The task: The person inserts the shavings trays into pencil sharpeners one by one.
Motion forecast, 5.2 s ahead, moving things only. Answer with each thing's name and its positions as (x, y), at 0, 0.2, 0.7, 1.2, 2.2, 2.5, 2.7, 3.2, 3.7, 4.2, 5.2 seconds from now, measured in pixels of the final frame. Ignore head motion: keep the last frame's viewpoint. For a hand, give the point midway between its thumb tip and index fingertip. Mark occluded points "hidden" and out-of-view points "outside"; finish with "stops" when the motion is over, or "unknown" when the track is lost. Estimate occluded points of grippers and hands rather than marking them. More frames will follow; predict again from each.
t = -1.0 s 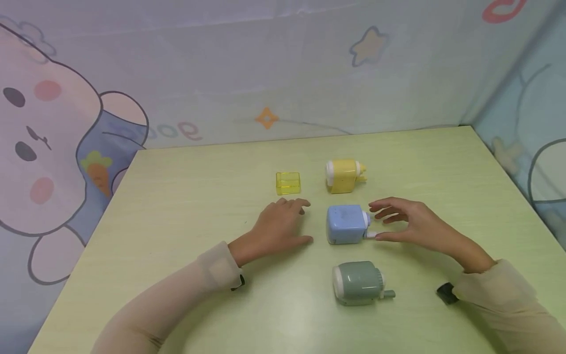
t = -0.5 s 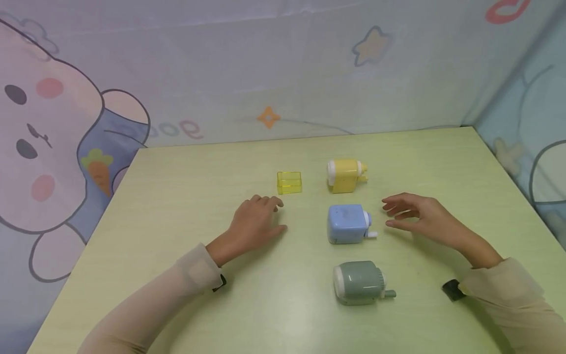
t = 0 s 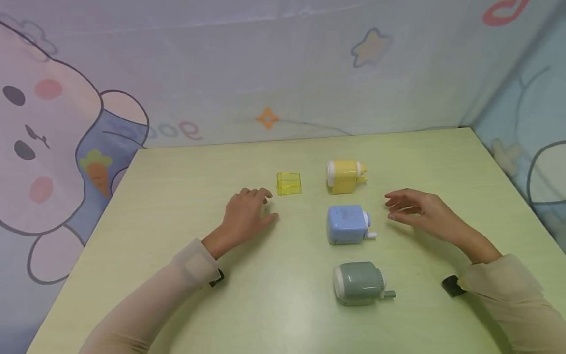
left hand: (281, 204) (279, 201) (278, 194) (281, 191) (287, 189) (288, 189) (288, 188) (289, 184) stops
right hand: (386, 205) (386, 200) (381, 187) (370, 175) (358, 171) stops

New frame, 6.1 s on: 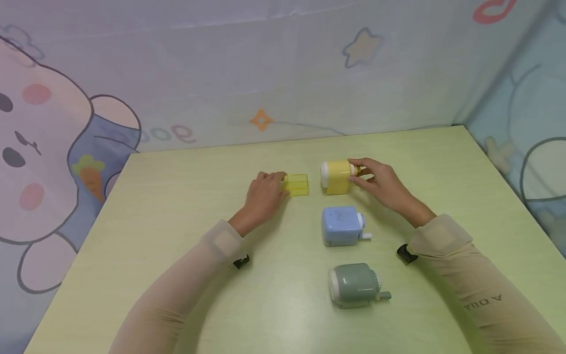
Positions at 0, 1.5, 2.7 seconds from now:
transparent yellow shavings tray: (296, 184) (312, 184) (315, 184)
left hand: (295, 184) (310, 183) (314, 183)

